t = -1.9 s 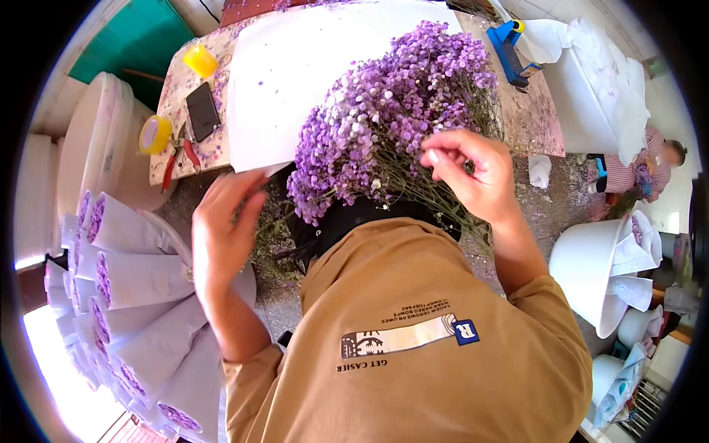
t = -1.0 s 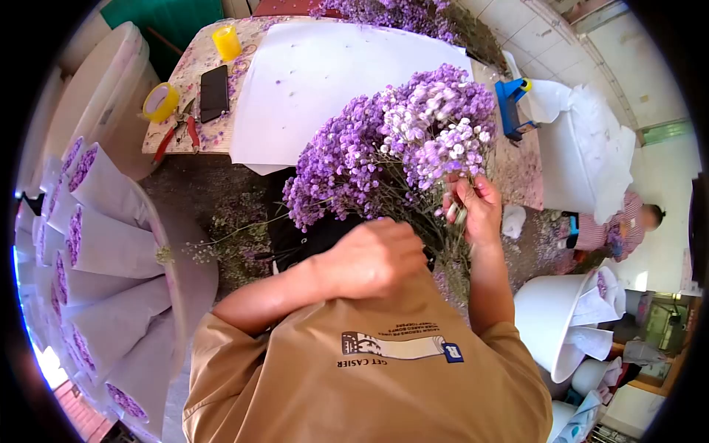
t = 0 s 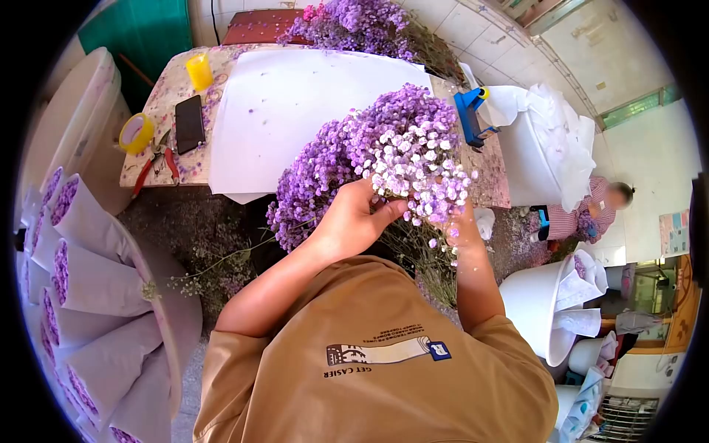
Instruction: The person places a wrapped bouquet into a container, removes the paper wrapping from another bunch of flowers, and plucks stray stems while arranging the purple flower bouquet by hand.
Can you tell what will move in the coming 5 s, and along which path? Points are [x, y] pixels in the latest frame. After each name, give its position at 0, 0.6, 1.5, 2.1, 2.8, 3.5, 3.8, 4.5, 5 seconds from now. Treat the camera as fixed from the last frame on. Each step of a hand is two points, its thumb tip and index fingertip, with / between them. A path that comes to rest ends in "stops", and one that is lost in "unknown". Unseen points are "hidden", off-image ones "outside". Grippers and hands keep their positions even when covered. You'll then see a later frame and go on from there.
purple flower bouquet: [354, 150] [369, 157] [348, 176] [368, 174] [374, 157] [393, 154] [390, 155] [400, 156] [403, 155]
white and lilac flower sprig: [419, 175] [413, 157] [403, 167] hidden hidden hidden hidden hidden hidden
thin green stem: [205, 271] [205, 271] [254, 271] hidden hidden hidden hidden hidden hidden
left hand: [403, 205]/[402, 193] [397, 181]/[397, 160] [244, 284]/[244, 282] [281, 266]/[279, 255] [285, 192]/[284, 178] [390, 185]/[397, 169] [395, 196]/[392, 180] [388, 181]/[389, 173] [397, 192]/[417, 179]
right hand: [428, 207]/[422, 186] [431, 221]/[423, 215] [418, 208]/[410, 193] [463, 132]/[465, 133] [427, 126]/[437, 110] [398, 239]/[401, 223] [388, 245]/[389, 229] [412, 219]/[416, 211] [428, 196]/[432, 193]

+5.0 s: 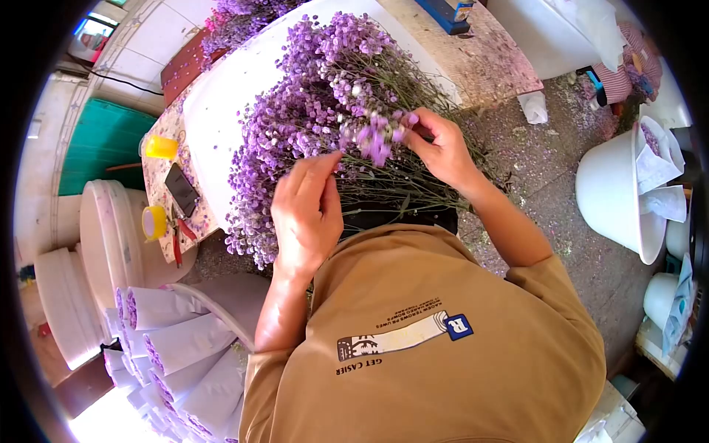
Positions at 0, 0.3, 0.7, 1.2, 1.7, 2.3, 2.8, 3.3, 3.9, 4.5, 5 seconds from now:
purple flower bouquet: [327, 122] [323, 112] [327, 112] [310, 126] [312, 131] [305, 125] [325, 127] [329, 133] [290, 157] [289, 155] [271, 173]
left hand: [331, 176]/[341, 150] [396, 146]/[400, 133] [382, 144]/[381, 143] [378, 158]/[380, 155] [351, 81]/[350, 71] [370, 113]/[374, 105] [137, 162]/[143, 154] [254, 286]/[240, 271] [283, 240]/[283, 232] [266, 261]/[262, 264] [194, 293]/[193, 293]
right hand: [401, 138]/[405, 131] [403, 150]/[403, 139] [411, 151]/[409, 145] [420, 129]/[418, 131] [387, 93]/[388, 84] [392, 107]/[394, 102] [393, 96]/[395, 94] [406, 25]/[411, 39] [336, 218]/[335, 212] [352, 176]/[352, 176] [345, 183]/[332, 172]

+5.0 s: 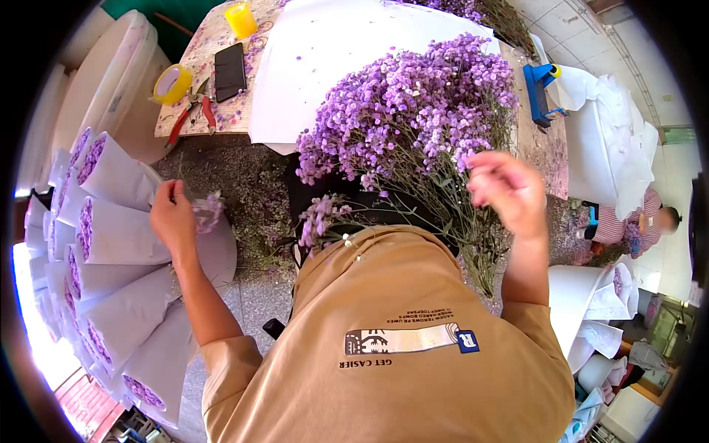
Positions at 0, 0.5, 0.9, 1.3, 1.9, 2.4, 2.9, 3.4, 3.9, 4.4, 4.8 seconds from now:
purple flower bouquet: [410, 122] [408, 122] [445, 136] [449, 144] [468, 141] [479, 140] [484, 143] [485, 141] [480, 140] [467, 150] [461, 147]
left hand: [180, 182]/[177, 182] [326, 199]/[326, 174] [406, 215]/[402, 172] [388, 202]/[382, 183] [403, 200]/[411, 190] [444, 179]/[457, 142] [456, 136]/[453, 127] [466, 139]/[471, 134] [449, 145]/[457, 143] [317, 122]/[312, 118] [302, 173]/[302, 155]
right hand: [476, 180]/[468, 164] [503, 82]/[493, 90] [504, 147]/[498, 102] [520, 142]/[537, 116] [521, 166]/[523, 152] [485, 194]/[502, 173] [519, 185]/[515, 173] [481, 172]/[485, 168] [486, 173]/[490, 168] [502, 170]/[498, 161] [480, 178]/[486, 164]

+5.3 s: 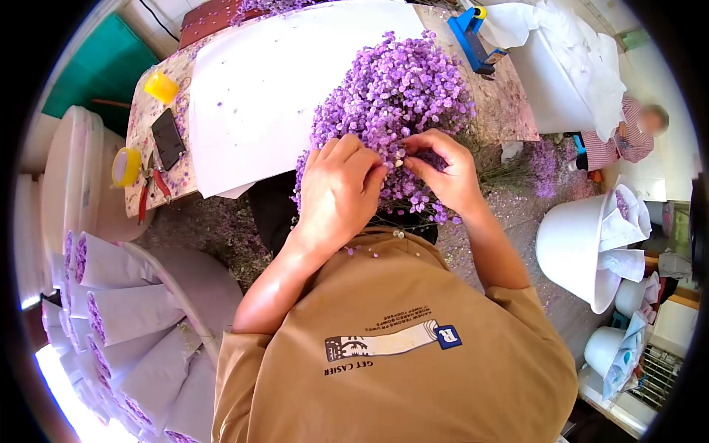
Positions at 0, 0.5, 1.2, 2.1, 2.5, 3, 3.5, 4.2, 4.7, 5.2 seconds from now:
left hand: [383, 174]/[374, 169] [383, 189]/[379, 176] [390, 171]/[388, 168] [389, 181]/[386, 173] [353, 174]/[360, 170] [370, 182]/[367, 181] [342, 143]/[337, 135] [369, 141]/[363, 137] [367, 136]/[364, 130] [378, 145]/[378, 136]
right hand: [410, 160]/[409, 144] [407, 161]/[406, 144] [409, 162]/[409, 146] [406, 166]/[408, 150] [404, 167]/[404, 148] [404, 175]/[403, 154] [409, 182]/[402, 169] [411, 195]/[402, 186] [408, 195]/[399, 185] [404, 195]/[396, 183]

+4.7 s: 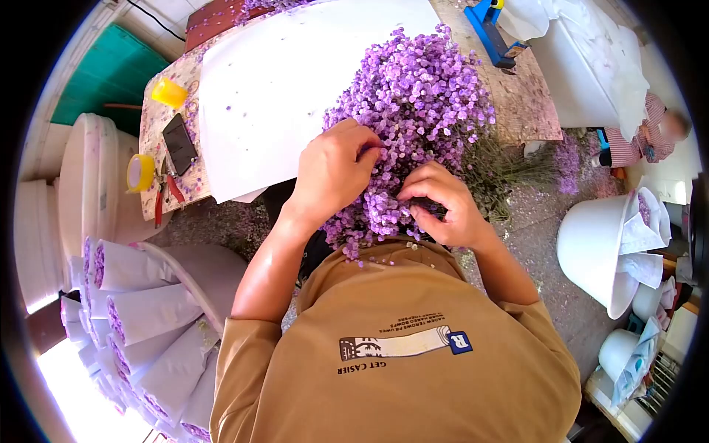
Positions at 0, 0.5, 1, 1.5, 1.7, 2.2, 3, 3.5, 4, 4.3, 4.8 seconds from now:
left hand: [375, 148]/[373, 140] [386, 158]/[386, 147] [358, 136]/[360, 141] [372, 152]/[372, 143] [370, 145]/[372, 142] [382, 140]/[385, 138] [402, 147]/[400, 147] [416, 135]/[410, 133] [420, 164]/[423, 159] [420, 168]/[417, 165] [395, 124]/[394, 115]
right hand: [419, 208]/[409, 200] [416, 209]/[406, 197] [416, 208]/[406, 196] [414, 208]/[404, 196] [414, 208]/[403, 194] [413, 208]/[405, 196] [410, 211]/[404, 197] [410, 213]/[404, 199] [444, 159]/[445, 148] [428, 151]/[429, 136] [435, 151]/[437, 143]

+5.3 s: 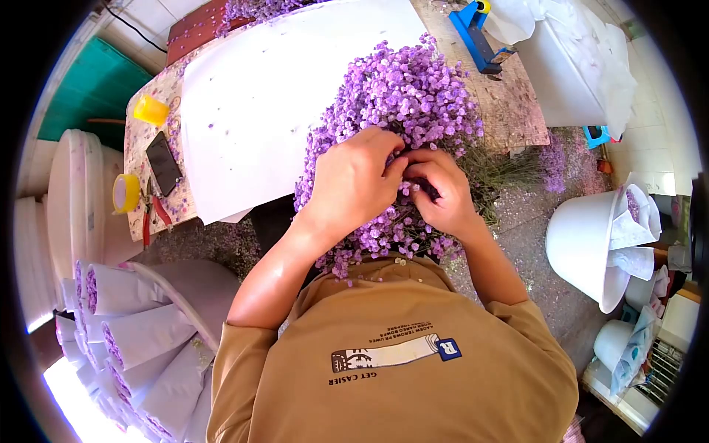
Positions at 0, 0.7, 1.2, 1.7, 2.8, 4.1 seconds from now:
purple flower bouquet: [393, 131] [395, 145] [394, 143] [398, 146] [398, 131] [391, 139]
left hand: [395, 157]/[397, 149] [344, 176]/[351, 170] [374, 158]/[376, 149] [369, 134]/[378, 145] [421, 156]/[412, 156] [396, 175]/[396, 173]
right hand: [418, 184]/[414, 173] [414, 177]/[413, 162] [421, 172]/[416, 161] [420, 172]/[417, 162] [417, 175]/[414, 164] [411, 179]/[404, 162]

